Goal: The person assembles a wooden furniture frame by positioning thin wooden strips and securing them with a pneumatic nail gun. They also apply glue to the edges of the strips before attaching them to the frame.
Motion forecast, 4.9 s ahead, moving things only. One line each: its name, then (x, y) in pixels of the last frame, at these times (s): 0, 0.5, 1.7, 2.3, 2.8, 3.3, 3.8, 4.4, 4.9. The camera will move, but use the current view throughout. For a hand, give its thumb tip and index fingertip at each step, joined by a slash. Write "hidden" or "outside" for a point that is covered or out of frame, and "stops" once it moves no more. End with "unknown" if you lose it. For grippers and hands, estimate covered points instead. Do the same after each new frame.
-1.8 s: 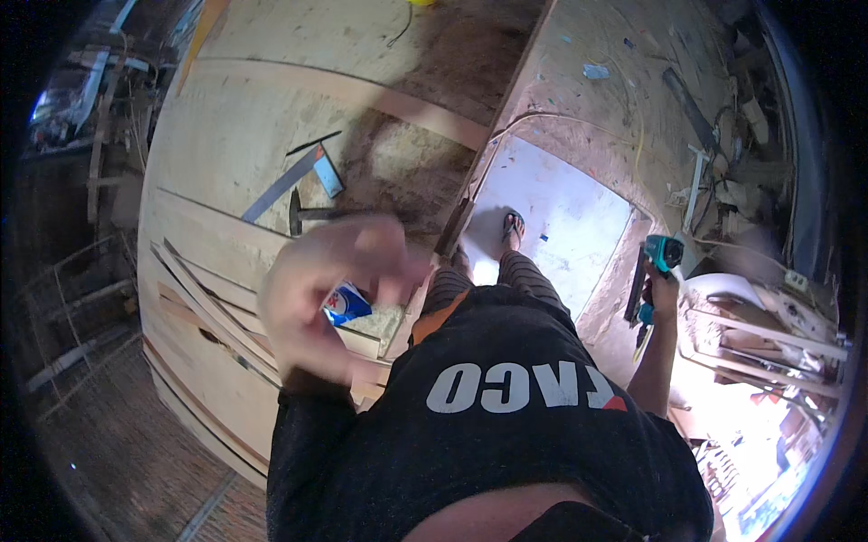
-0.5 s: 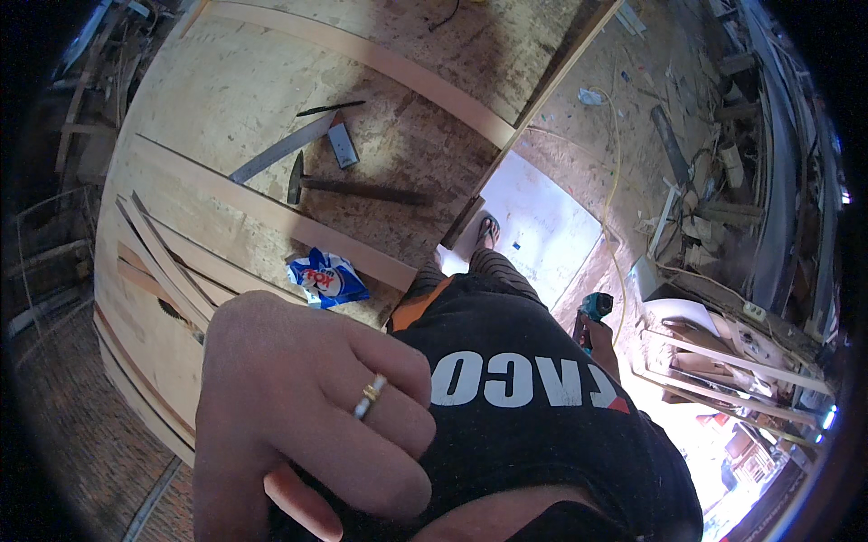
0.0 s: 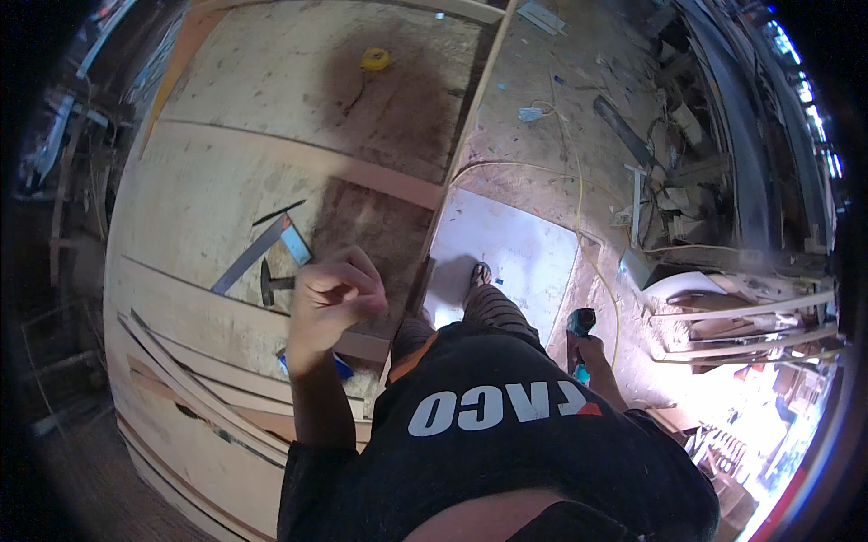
teal pneumatic nail gun: (579, 333) (588, 320) hidden (655, 140) (616, 57) outside outside outside outside
left hand: (386, 305)/(379, 296) (517, 268)/(516, 265) (536, 101)/(526, 104) (555, 80)/(551, 83) (548, 14)/(541, 18) (509, 19)/(505, 26) outside outside outside
right hand: (572, 333)/(573, 345) (580, 327)/(580, 335) (617, 225)/(612, 234) (652, 141)/(654, 147) (635, 82)/(636, 89) outside/(588, 1) outside outside outside

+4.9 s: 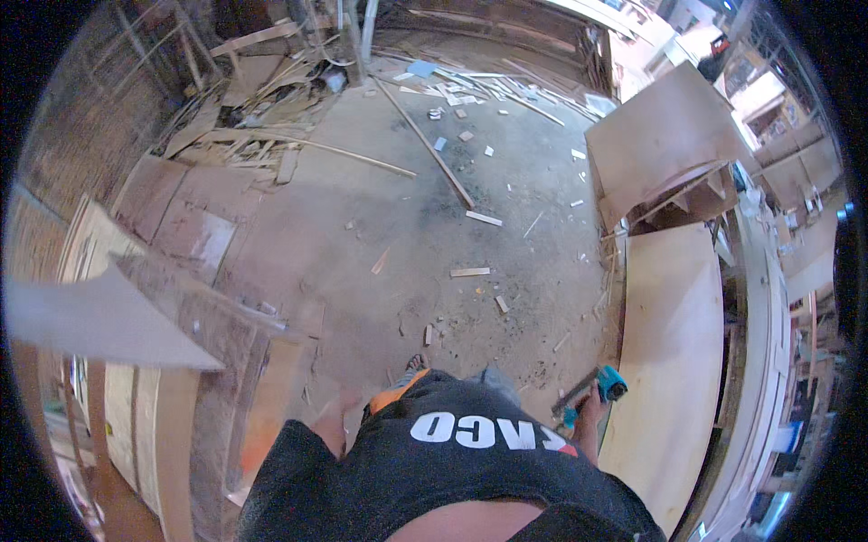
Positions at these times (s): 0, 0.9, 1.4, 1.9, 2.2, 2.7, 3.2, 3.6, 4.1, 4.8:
teal pneumatic nail gun: (597, 390) (605, 222) (403, 183) (236, 96) (217, 117) (184, 139) (144, 190) (137, 201) (139, 203) (126, 232)
left hand: (363, 397)/(360, 398) (449, 172)/(444, 176) (498, 145)/(501, 146) (403, 214)/(408, 219) (331, 196)/(338, 202) (153, 220)/(154, 225) (104, 282)/(110, 285) (118, 292)/(127, 313) (123, 288)/(130, 300) (117, 294)/(118, 299)
right hand: (596, 384)/(592, 392) (595, 213)/(597, 221) (412, 177)/(410, 176) (234, 91)/(229, 106) (211, 111)/(209, 123) (177, 134)/(178, 143) (138, 187)/(142, 193) (133, 201)/(136, 206) (135, 202)/(139, 206) (121, 230)/(127, 236)

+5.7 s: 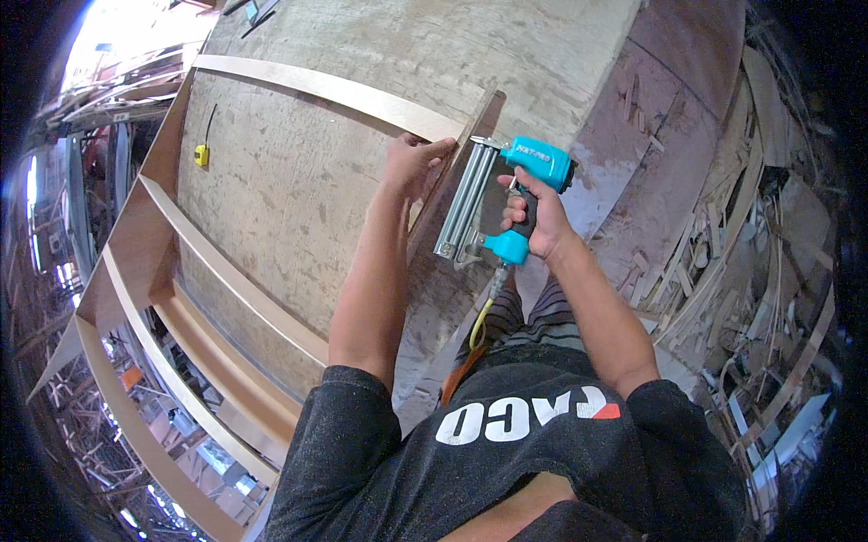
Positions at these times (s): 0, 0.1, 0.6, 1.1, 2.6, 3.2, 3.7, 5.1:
thin pale wooden strip: (332, 88) (331, 89) (306, 92) (308, 81) (333, 94) stops
left hand: (453, 140)/(441, 144) (455, 147)/(442, 145) (464, 152)/(454, 145) (477, 143)/(456, 140) (456, 154)/(447, 157) (454, 151)/(444, 154) (449, 140)/(446, 154) (449, 149)/(442, 154)

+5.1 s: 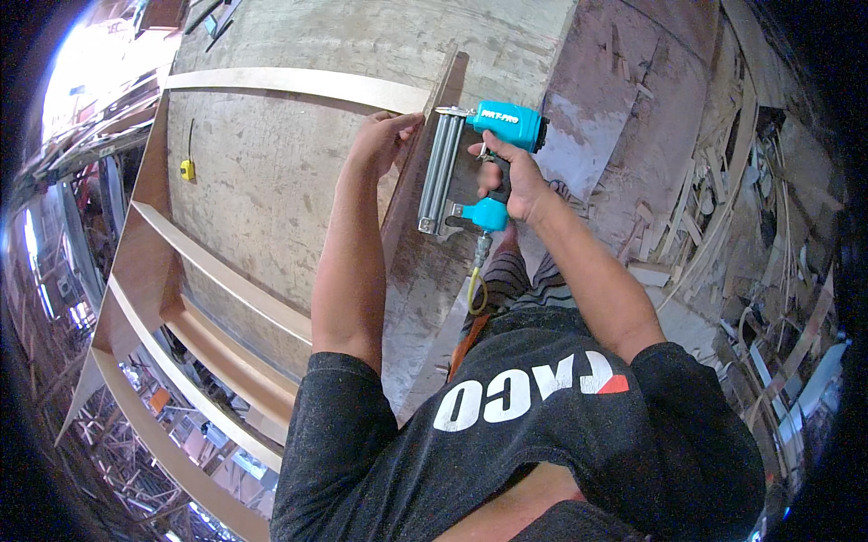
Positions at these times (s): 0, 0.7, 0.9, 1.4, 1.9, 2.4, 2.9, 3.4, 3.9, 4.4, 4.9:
teal pneumatic nail gun: (479, 157) (476, 156) (476, 158) (478, 156) (478, 156) (484, 160) (495, 144) (494, 141) (502, 141) (485, 52) (471, 17)
thin pale wooden strip: (298, 80) (301, 76) (300, 78) (300, 78) (300, 75) (291, 76) (257, 90) stops
left hand: (420, 119)/(413, 125) (418, 119)/(402, 116) (419, 124)/(397, 117) (418, 123)/(400, 115) (422, 123)/(398, 116) (428, 120)/(401, 127) (394, 175)/(390, 174) (419, 216)/(402, 211) (454, 327)/(452, 328) (521, 351)/(515, 349) (509, 324)/(511, 326)
right hand: (486, 133)/(474, 152) (483, 132)/(472, 152) (483, 132)/(473, 153) (487, 129)/(478, 149) (487, 130)/(478, 151) (498, 129)/(483, 145) (504, 105)/(495, 124) (501, 100)/(500, 121) (510, 92)/(512, 111) (491, 17)/(493, 32) (496, 0)/(520, 7)

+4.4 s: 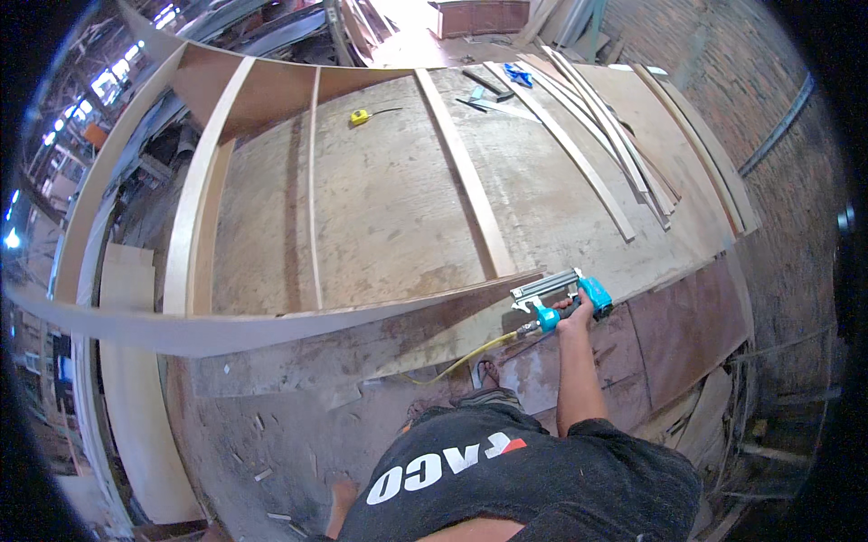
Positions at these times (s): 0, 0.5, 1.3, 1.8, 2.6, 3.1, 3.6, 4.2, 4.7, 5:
teal pneumatic nail gun: (566, 299) (581, 273) stops
thin pale wooden strip: (570, 146) (570, 146) (544, 135) (519, 151) (400, 174) (395, 171) (404, 161) (402, 162) (405, 163) (409, 166)
left hand: (363, 481)/(359, 477) (387, 454)/(384, 456) (410, 477)/(407, 479) (402, 471)/(400, 474) (363, 519)/(366, 520) (383, 506)/(386, 509) (374, 484)/(377, 486) (387, 496)/(391, 501) (384, 495)/(389, 501) (390, 493)/(396, 501)
right hand: (582, 287)/(574, 294) (592, 281)/(597, 295) (585, 216)/(573, 211) (525, 223)/(529, 223) (411, 272)/(428, 247) (417, 268)/(429, 246) (419, 262)/(433, 239) (421, 267)/(436, 241) (421, 266)/(436, 241) (430, 269)/(449, 241)

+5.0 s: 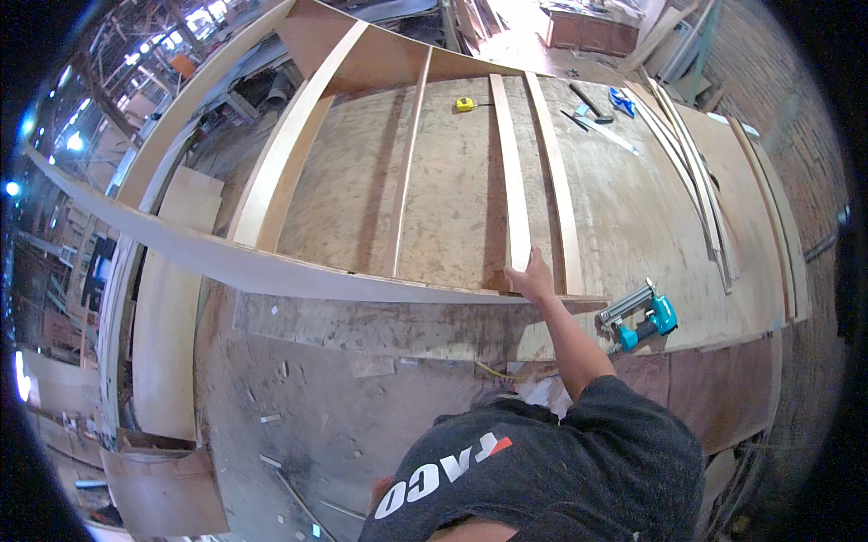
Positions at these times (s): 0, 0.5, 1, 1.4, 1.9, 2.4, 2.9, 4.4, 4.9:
thin pale wooden strip: (513, 165) (506, 173) (417, 207) hidden hidden hidden hidden hidden hidden
left hand: (393, 470)/(396, 479) (431, 479)/(436, 483) (385, 498)/(389, 499) (359, 503)/(360, 498) (294, 461)/(298, 462) (218, 420)/(220, 423) (204, 346)/(206, 349) (259, 161)/(259, 164) (320, 90)/(320, 92)
right hand: (507, 269)/(531, 247) (525, 272)/(543, 249) (381, 348)/(371, 341) (301, 390)/(297, 386) (194, 364)/(194, 362) (264, 340)/(270, 340) (242, 256)/(248, 255) (310, 129)/(315, 130) (307, 169)/(307, 174)

